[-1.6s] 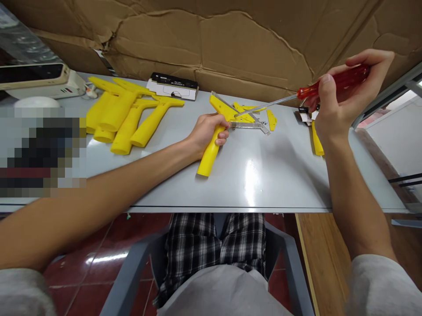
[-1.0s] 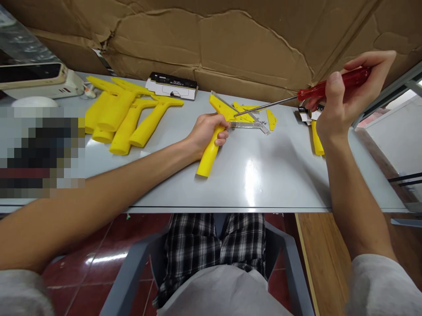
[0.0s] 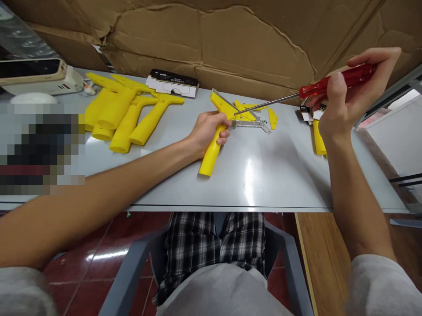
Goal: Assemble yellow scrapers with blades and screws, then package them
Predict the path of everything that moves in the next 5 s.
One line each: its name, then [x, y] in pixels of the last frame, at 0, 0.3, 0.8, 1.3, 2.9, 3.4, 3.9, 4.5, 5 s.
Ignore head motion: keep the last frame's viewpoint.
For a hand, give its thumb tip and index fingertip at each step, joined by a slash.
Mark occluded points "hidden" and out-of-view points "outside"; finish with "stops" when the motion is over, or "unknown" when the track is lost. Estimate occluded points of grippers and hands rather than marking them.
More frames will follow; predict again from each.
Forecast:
red-handled screwdriver: [308, 91] [308, 89] [307, 93] [307, 91] hidden hidden hidden [276, 103] [270, 109]
right hand: [339, 75]/[344, 62] [326, 77]/[346, 57] [334, 77]/[335, 63] [325, 75]/[332, 64] unknown

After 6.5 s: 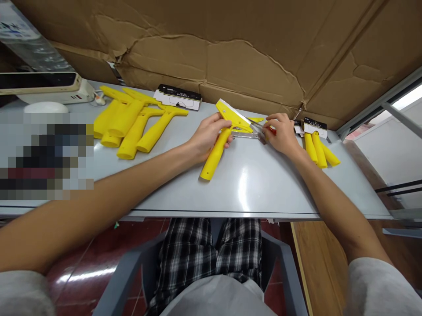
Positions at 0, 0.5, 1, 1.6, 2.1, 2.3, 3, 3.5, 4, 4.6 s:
yellow scraper with blade: [224, 138] [224, 144] [224, 149] [224, 150] [224, 149] [219, 143] [216, 134] [217, 136] [216, 136] [220, 145]
small metal screw: hidden hidden hidden hidden hidden hidden hidden [229, 140] [249, 125] [249, 141]
left hand: [234, 124]/[231, 119] [237, 132]/[235, 129] [242, 137]/[239, 133] [245, 140]/[240, 135] [246, 139]/[241, 134] [238, 129]/[232, 124] [229, 124]/[223, 117] [228, 125]/[225, 118] [235, 129]/[229, 120] [240, 144]/[237, 140]
right hand: [266, 129]/[262, 130] [263, 124]/[261, 126] [243, 136]/[244, 135] [245, 135]/[253, 134] [246, 135]/[255, 131] [258, 122]/[263, 124] [241, 147]/[231, 144] [229, 141]/[228, 142] [247, 129]/[249, 133] [251, 140]/[249, 144]

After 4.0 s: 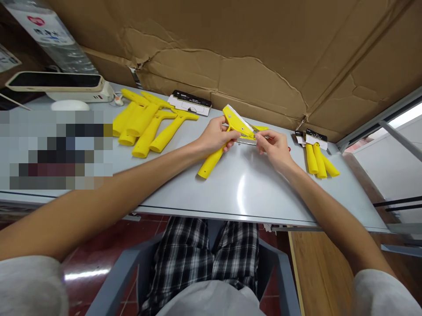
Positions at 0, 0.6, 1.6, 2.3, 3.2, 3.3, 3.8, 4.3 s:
yellow scraper with blade: [225, 142] [228, 151] [239, 141] [243, 158] stops
small metal screw: [256, 134] [256, 149] [258, 145] [264, 141] [258, 145] [258, 145] [258, 145] [266, 140]
left hand: [243, 137]/[238, 128] [247, 151]/[244, 146] [233, 150]/[245, 145] [255, 154]/[255, 145] [259, 156]/[254, 148] [259, 156]/[254, 148] [259, 157]/[255, 149] [260, 153]/[257, 145]
right hand: [254, 138]/[255, 141] [257, 148]/[255, 151] [260, 144]/[255, 148] [265, 140]/[262, 143] [260, 144]/[257, 146] [259, 145]/[257, 146] [257, 144]/[259, 144] [267, 135]/[266, 141]

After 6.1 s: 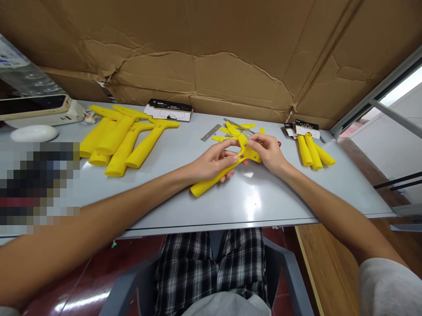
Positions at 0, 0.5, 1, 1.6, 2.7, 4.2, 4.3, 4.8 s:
yellow scraper with blade: [230, 164] [226, 157] [224, 154] [217, 152] stops
red-handled screwdriver: [255, 133] [257, 135] [260, 135] [281, 111] [277, 119] [279, 121] [280, 121] [276, 119]
small metal screw: [246, 145] [237, 139] [235, 134] [222, 131] [220, 129] [221, 130] [221, 130] [218, 129]
left hand: [246, 157]/[243, 150] [240, 148]/[234, 141] [239, 144]/[233, 135] [228, 141]/[218, 134] stops
right hand: [241, 144]/[245, 146] [260, 131]/[261, 132] [264, 137]/[263, 136] [297, 100]/[304, 103] [298, 99]/[303, 109] [310, 99]/[307, 112] [318, 99]/[309, 113] [302, 110]/[307, 105]

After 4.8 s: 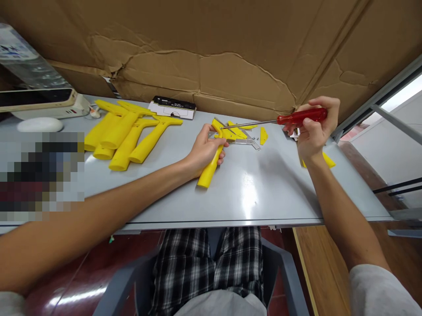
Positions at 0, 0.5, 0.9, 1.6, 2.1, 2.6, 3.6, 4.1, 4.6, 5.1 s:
red-handled screwdriver: [279, 120] [277, 120] [277, 118] [276, 122] [277, 118] [279, 129] [286, 128] [284, 130] [289, 129] [287, 130]
small metal screw: [221, 128] [220, 128] [220, 129] [220, 127] [220, 128] [222, 129] [225, 129] [227, 130] [228, 132] [228, 133]
left hand: [228, 142]/[219, 133] [228, 141]/[217, 132] [227, 142]/[218, 132] [226, 141]/[219, 130] [229, 141]/[221, 130] [230, 144]/[223, 130] [231, 142]/[223, 131] [233, 143]/[226, 136] [230, 143]/[225, 139] [231, 145]/[227, 141]
right hand: [304, 112]/[310, 107] [298, 117]/[302, 110] [308, 105]/[306, 102] [302, 105]/[299, 114] [294, 114]/[305, 105] [301, 126]/[302, 121] [300, 126]/[306, 126] [298, 127]/[304, 127] [306, 127]/[310, 126] [303, 128]/[308, 126]

